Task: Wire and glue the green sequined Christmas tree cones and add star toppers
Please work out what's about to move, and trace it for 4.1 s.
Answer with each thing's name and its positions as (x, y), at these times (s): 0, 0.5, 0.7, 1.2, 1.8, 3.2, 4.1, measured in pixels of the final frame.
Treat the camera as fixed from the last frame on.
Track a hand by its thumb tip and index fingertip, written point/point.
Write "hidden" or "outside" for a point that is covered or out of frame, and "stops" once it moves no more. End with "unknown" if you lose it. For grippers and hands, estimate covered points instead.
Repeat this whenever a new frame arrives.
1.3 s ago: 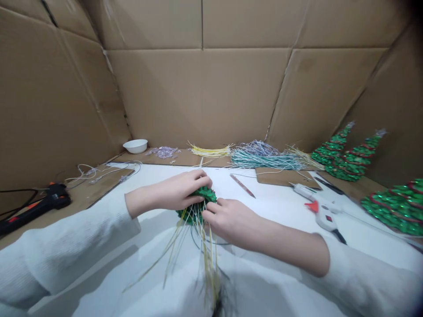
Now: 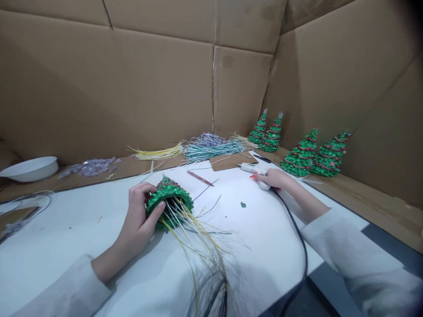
green sequined Christmas tree cone with wires: (169, 201) (169, 202) (168, 202) (166, 191) (171, 186) stops
white hot glue gun with orange trigger: (260, 172) (250, 156) (240, 156) (208, 202) (181, 212) (175, 211) (175, 211)
left hand: (162, 202)/(158, 192) (153, 202)/(155, 195) (153, 199)/(156, 193) (149, 176)/(153, 176) (148, 174)/(154, 176) stops
right hand: (254, 175)/(267, 183) (251, 164)/(253, 174) (236, 171)/(239, 175) (211, 218)/(204, 207) (198, 216)/(196, 202) (187, 216)/(195, 203) (188, 217)/(198, 207)

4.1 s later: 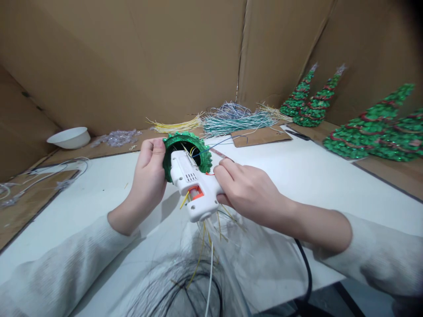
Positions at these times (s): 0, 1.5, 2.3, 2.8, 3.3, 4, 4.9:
green sequined Christmas tree cone with wires: (187, 156) (185, 169) (181, 170) (172, 166) stops
white hot glue gun with orange trigger: (194, 185) hidden hidden (296, 152) stops
thin reddish-brown stick tool: (217, 153) (217, 153) (217, 153) (216, 152) (185, 175) (186, 168) (182, 168)
left hand: (161, 140)/(169, 144) (166, 155)/(167, 153) (155, 159)/(160, 158) (142, 158)/(152, 161) (147, 160)/(156, 160) (150, 159)/(159, 163) (149, 159)/(159, 163)

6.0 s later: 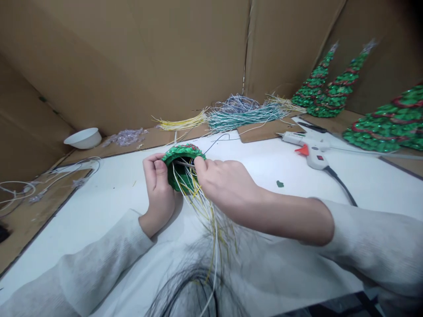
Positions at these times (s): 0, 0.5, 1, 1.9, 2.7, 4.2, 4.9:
thin reddish-brown stick tool: (190, 165) hidden hidden hidden hidden hidden (182, 161)
right hand: (210, 169)/(203, 175) (203, 170)/(197, 171) (200, 163)/(196, 171) (199, 158)/(196, 170) (196, 163)/(194, 172) (193, 165)/(193, 174) (199, 170)/(194, 177)

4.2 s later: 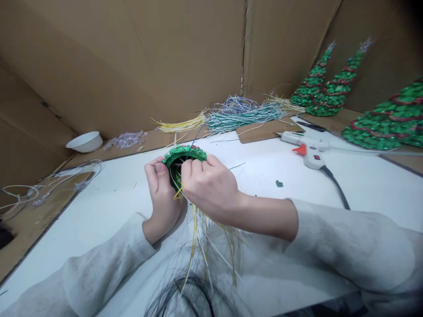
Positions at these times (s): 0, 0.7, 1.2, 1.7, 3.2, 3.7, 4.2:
right hand: (191, 167)/(192, 176) (197, 172)/(193, 179) (195, 171)/(192, 177) (193, 172)/(190, 178) (197, 175)/(191, 178) (194, 174)/(190, 177) (192, 174)/(188, 174)

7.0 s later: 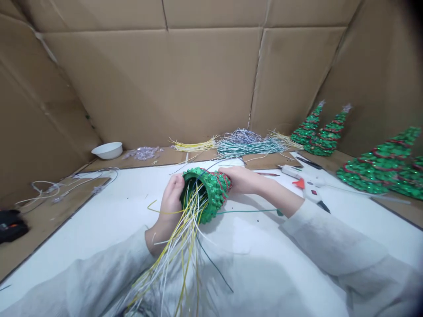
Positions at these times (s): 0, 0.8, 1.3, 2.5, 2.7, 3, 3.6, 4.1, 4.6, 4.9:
green sequined Christmas tree cone with wires: (206, 192) (209, 193) (208, 194) (209, 196) (210, 196) stops
left hand: (184, 173)/(191, 177) (197, 186)/(191, 180) (195, 186)/(190, 182) (200, 190)/(193, 182) (198, 190)/(193, 183) (196, 191)/(193, 184) stops
right hand: (226, 192)/(219, 182) (231, 193)/(227, 184) stops

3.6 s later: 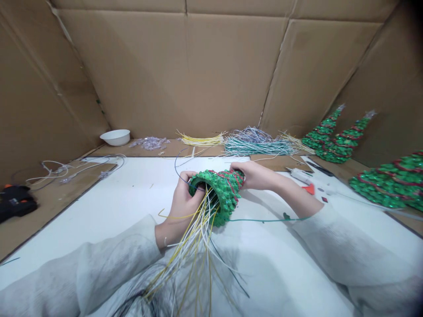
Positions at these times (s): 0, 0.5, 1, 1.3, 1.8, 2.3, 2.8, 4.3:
green sequined Christmas tree cone with wires: (216, 194) (216, 194) (216, 194) (217, 195) (217, 196) (218, 196) (228, 198) (223, 189)
left hand: (205, 183)/(201, 179) (205, 182)/(200, 180) (204, 183)/(200, 180) (206, 184)/(200, 180) (204, 187)/(201, 180) (202, 189)/(201, 180) (211, 204)/(210, 187) (209, 188)/(203, 179)
right hand: (238, 187)/(233, 179) (238, 188)/(233, 179) (237, 188)/(233, 180) (238, 187)/(234, 180) (239, 187)/(234, 180) (237, 184)/(232, 177) (240, 164)/(234, 161) (245, 160)/(239, 160)

